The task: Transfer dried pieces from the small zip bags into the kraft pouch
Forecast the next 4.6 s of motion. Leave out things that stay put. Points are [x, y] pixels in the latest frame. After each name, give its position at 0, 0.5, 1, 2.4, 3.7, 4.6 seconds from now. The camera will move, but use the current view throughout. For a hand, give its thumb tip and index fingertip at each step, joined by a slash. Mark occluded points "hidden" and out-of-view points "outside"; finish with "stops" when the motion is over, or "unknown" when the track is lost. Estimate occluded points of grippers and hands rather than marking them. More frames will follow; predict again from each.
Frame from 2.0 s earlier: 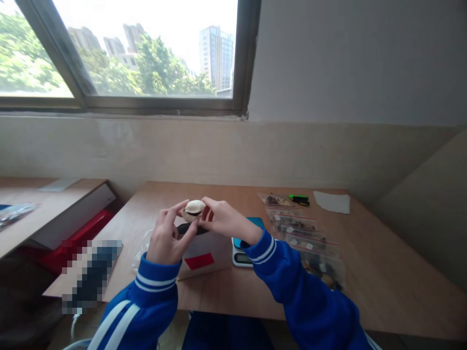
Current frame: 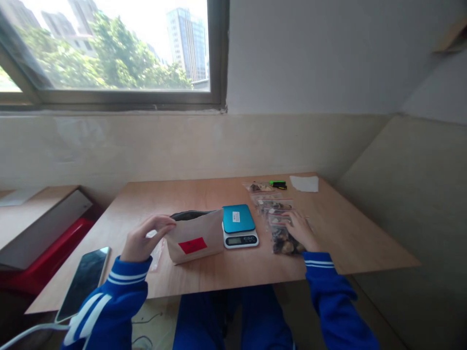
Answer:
kraft paper pouch with red label: [195, 236] [192, 198] [187, 201] stops
small clear zip bag: [287, 239] [296, 246] [276, 256] [199, 268] [210, 258] [205, 259]
left hand: [174, 227]/[174, 226] [177, 188]/[177, 187] [172, 198]/[162, 182] [199, 259]/[204, 272] [197, 259]/[213, 251] unknown
right hand: [287, 222]/[281, 218] [305, 233]/[304, 235] [285, 240]/[285, 243] [204, 262]/[204, 265] [231, 239]/[234, 239] [205, 246]/[201, 243]

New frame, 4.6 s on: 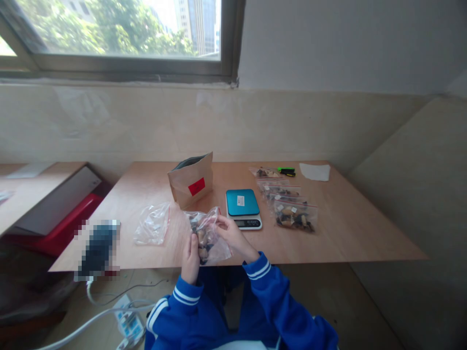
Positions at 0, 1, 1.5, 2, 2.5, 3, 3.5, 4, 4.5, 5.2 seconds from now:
small clear zip bag: [209, 237] [207, 232] [195, 232] [178, 228] [180, 228] [180, 228] [180, 228] [178, 232] [192, 233] [195, 233]
bunch of dark and tan dried pieces: hidden hidden [213, 221] [220, 214] [206, 152] [195, 171] hidden hidden hidden hidden
right hand: [209, 225]/[205, 222] [207, 221]/[208, 220] [211, 221]/[218, 224] [220, 211]/[224, 212] [203, 151]/[210, 152] [195, 174]/[198, 169] [215, 171]/[198, 167] [197, 229]/[186, 230] [183, 242]/[181, 233] [196, 231]/[194, 224]

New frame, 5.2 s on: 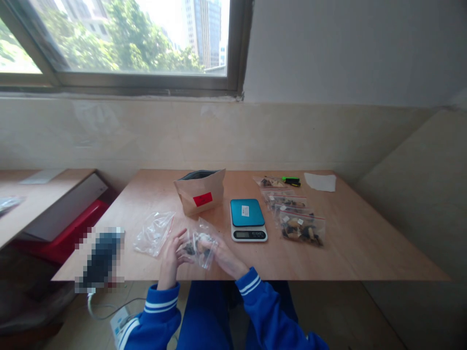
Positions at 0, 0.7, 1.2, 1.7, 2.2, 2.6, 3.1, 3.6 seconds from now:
small clear zip bag: [199, 245] [206, 244] [202, 241] [164, 234] [154, 227] [160, 230] [155, 225] [155, 225]
bunch of tan and brown dried pieces: hidden [209, 243] [210, 240] [224, 236] [230, 236] [233, 235] [229, 189] [202, 178]
left hand: [183, 236]/[187, 230] [199, 243]/[193, 238] [191, 241]/[187, 240] [146, 234]/[145, 227] [140, 223]/[139, 213] [165, 227]/[168, 223] [182, 196]/[179, 183] [197, 200]/[199, 199]
right hand: [200, 243]/[199, 235] [201, 243]/[202, 239] [204, 240]/[203, 239] [219, 234]/[217, 232] [224, 232]/[222, 230] [226, 232]/[224, 229] [218, 189]/[216, 187] [199, 182]/[191, 183]

